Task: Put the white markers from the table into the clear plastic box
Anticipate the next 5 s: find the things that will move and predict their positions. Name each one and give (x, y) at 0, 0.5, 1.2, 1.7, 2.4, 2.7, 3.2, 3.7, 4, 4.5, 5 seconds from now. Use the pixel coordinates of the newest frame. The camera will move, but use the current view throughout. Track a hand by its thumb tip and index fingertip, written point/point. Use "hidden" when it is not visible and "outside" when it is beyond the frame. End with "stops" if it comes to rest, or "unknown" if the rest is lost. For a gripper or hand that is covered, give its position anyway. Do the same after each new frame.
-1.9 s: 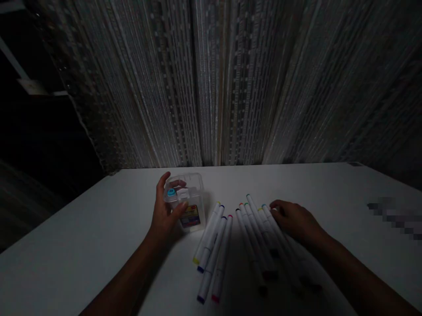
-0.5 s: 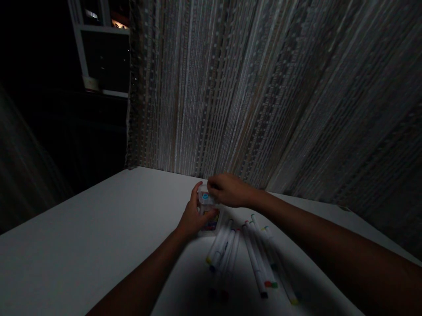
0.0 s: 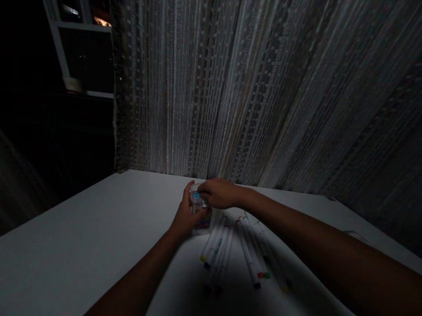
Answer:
clear plastic box: (201, 211) (205, 206) (209, 206) (209, 205) (207, 208) (205, 209) (205, 211) (207, 207) stops
white marker with red caps: (237, 200) (213, 204) (213, 204) (213, 204) (213, 204) (212, 202) (205, 203) (200, 203) stops
white marker with light blue caps: (274, 255) (274, 255) (274, 255) (274, 255) (274, 255) (274, 255) (274, 255) (274, 255) (278, 257) (253, 186) (207, 197)
left hand: (209, 207)/(193, 182) (210, 208)/(194, 182) (208, 203)/(205, 193) (207, 204)/(205, 192) (208, 207)/(197, 186) (208, 207)/(196, 185) (209, 207)/(192, 180) (209, 208)/(194, 182) (209, 208)/(196, 184) stops
right hand: (203, 196)/(201, 200) (261, 212)/(258, 210) (263, 226)/(260, 223) (263, 226)/(260, 223) (242, 199)/(236, 194) (213, 191)/(212, 192) (199, 189)/(196, 192) (241, 194)/(240, 196) (266, 228)/(264, 229) (258, 167)/(253, 164) (205, 184)/(202, 187)

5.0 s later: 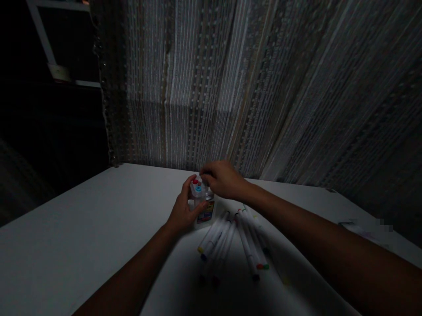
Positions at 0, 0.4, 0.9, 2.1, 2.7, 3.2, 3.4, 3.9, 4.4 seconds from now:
white marker with light blue caps: (205, 190) (203, 197) hidden (205, 199) stops
white marker with pink caps: (225, 251) (225, 251) (225, 251) (225, 251) (243, 263) (247, 264) (248, 263) (243, 257) (243, 257)
right hand: (203, 176)/(199, 180) (200, 181)/(199, 186) (195, 182)/(196, 185) (253, 212)/(254, 210) (237, 229)/(232, 224) (236, 230)/(233, 224) (237, 226)/(232, 222) (238, 219)/(235, 215) (245, 226)/(240, 219)

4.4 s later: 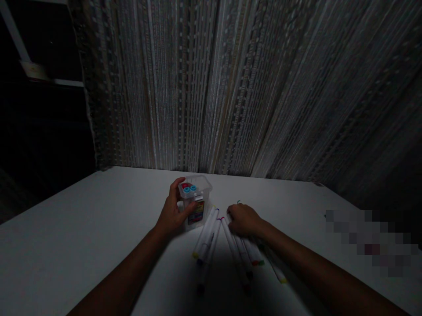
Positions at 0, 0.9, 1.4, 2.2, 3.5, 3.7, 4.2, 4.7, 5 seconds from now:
white marker with light blue caps: (194, 198) (194, 198) (194, 198) hidden hidden hidden (195, 188) (193, 190) (192, 191)
white marker with black caps: (239, 244) (249, 233) (207, 159) (194, 195) (189, 196) stops
right hand: (235, 223)/(231, 217) (231, 209)/(228, 206) (211, 138)/(210, 136) (192, 186)/(186, 188) (184, 180)/(180, 182) (184, 179)/(181, 183) (197, 176)/(193, 178) (190, 183)/(184, 183) (189, 179)/(185, 179)

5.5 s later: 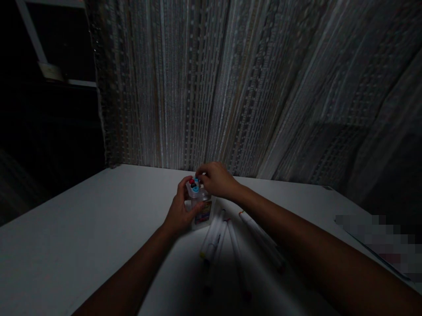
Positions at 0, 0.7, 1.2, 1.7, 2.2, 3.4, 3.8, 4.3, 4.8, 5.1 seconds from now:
white marker with orange caps: (260, 241) (260, 241) (262, 243) (252, 223) (215, 167) (204, 199) stops
white marker with green caps: (265, 240) (265, 240) (265, 240) (265, 240) (265, 240) (265, 240) (265, 240) (265, 240) (265, 242) (254, 223)
right hand: (200, 176)/(194, 177) (230, 173)/(226, 176) (245, 217)/(243, 214) (239, 201)/(241, 202) (219, 148)/(217, 144) (202, 188)/(200, 190) (202, 181)/(198, 188) (229, 173)/(224, 177) (245, 219)/(242, 215) (240, 199)/(239, 202)

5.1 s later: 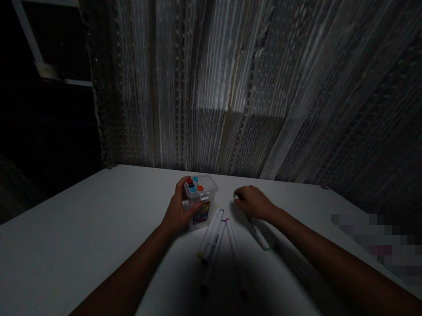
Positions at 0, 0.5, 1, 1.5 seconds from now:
white marker with green caps: (251, 222) (221, 163) (209, 196) hidden
right hand: (238, 199)/(236, 201) (225, 139)/(223, 135) (203, 186)/(199, 186) (203, 196)/(203, 193)

